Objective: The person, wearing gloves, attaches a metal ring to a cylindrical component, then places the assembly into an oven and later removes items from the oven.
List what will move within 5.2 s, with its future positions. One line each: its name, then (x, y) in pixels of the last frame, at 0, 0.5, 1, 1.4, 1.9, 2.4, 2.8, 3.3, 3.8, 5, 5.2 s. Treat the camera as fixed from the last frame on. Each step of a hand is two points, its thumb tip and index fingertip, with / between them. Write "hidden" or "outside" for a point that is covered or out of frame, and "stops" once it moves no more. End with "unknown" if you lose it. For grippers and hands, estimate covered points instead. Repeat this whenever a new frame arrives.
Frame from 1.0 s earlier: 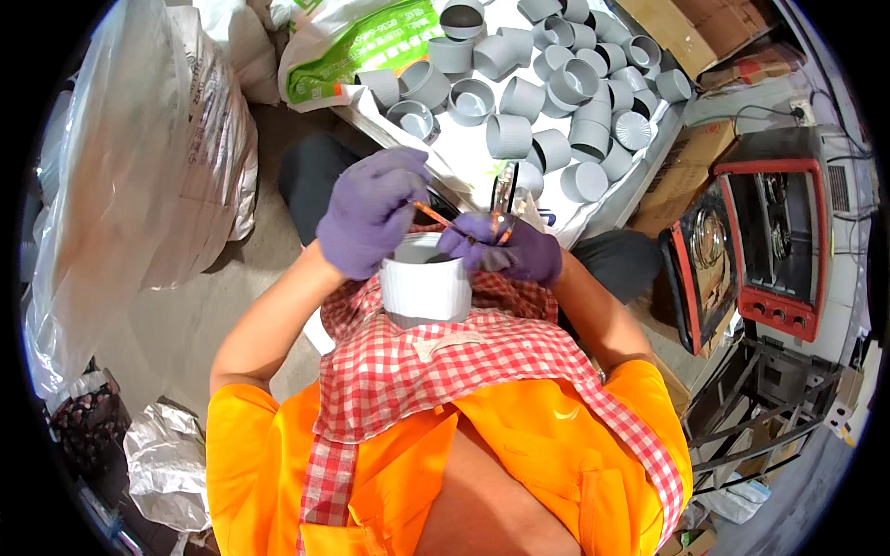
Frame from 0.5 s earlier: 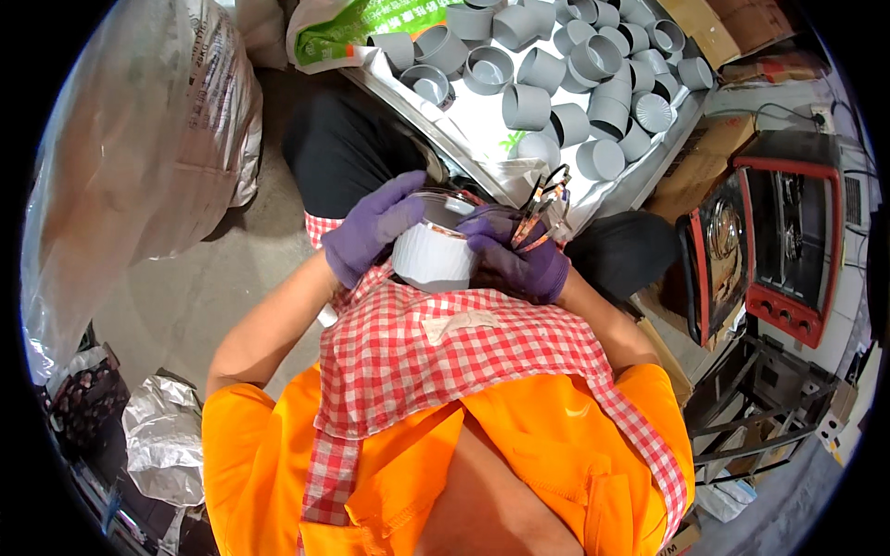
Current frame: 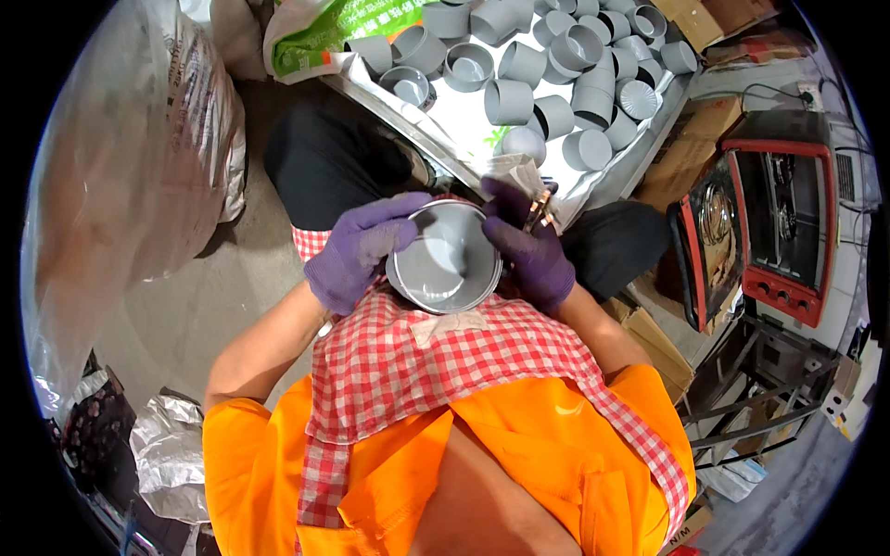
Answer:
gray ribbed plastic cup: (509, 101) (509, 101) (509, 101) (529, 86) (442, 253) (443, 260) (434, 254) (437, 253) (473, 269) hidden hidden
gray ribbed plastic cup: (523, 147) (523, 147) (523, 147) (523, 147) (523, 147) (523, 147) (523, 147) (523, 147) (523, 147) (471, 157) (444, 130)
bunch of metal rings: (537, 211) (505, 191) (538, 109) (533, 89) (521, 165) (533, 192) (546, 211) (564, 243) (537, 197) (522, 149) (511, 104)
shiny metal ring: hidden hidden hidden hidden hidden (448, 216) (442, 219) (439, 224) (463, 277) hidden hidden
left hand: (411, 229)/(427, 203) (425, 240)/(439, 218) unknown
right hand: (491, 223)/(481, 194) (483, 222)/(464, 209) (518, 117)/(517, 116) (521, 97)/(524, 94) (502, 218)/(482, 223) (487, 239)/(470, 228) (488, 242)/(469, 220) (487, 245)/(480, 225) (508, 230)/(481, 220) (480, 138)/(489, 138) (463, 134)/(461, 135)

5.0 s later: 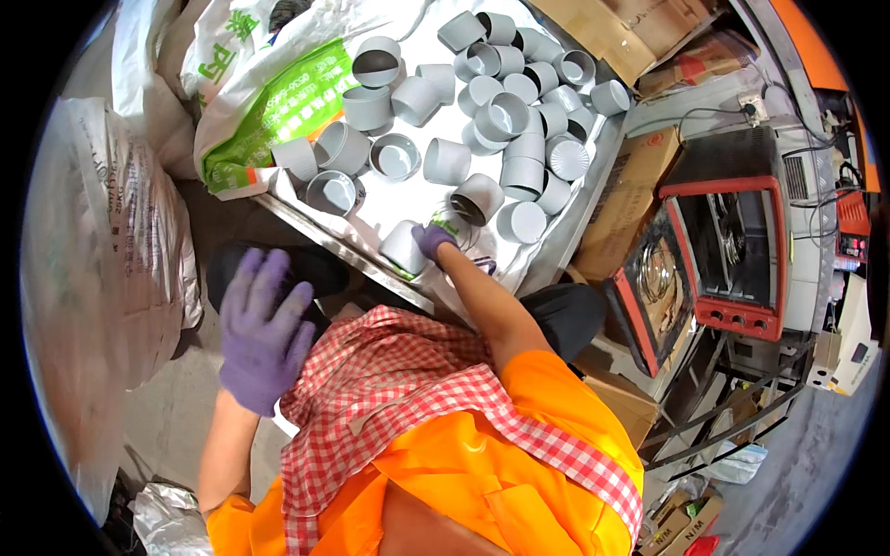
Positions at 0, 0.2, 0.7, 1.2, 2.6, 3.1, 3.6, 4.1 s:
gray ribbed plastic cup: (405, 247) (371, 239) (367, 377) (367, 384) (386, 414) (386, 433) hidden hidden
bunch of metal rings: (453, 231) (430, 204) (420, 334) (442, 343) (425, 347) (406, 353) (462, 215) (489, 212)
shiny metal ring: hidden hidden (380, 337) (369, 361) (384, 421) (383, 434) hidden hidden
left hand: (297, 324)/(301, 286) (331, 295)/(335, 267) (338, 348)/(354, 327) (339, 363)/(340, 347) (342, 396)/(359, 378) (357, 421)/(374, 401) (147, 374)/(136, 320) (229, 296)/(224, 241)
right hand: (410, 228)/(420, 223) (387, 245)/(387, 242) (395, 365)/(387, 361) (411, 362)/(402, 348) (412, 382)/(394, 374) (421, 410)/(402, 393) (459, 202)/(448, 204) (474, 186)/(472, 191)

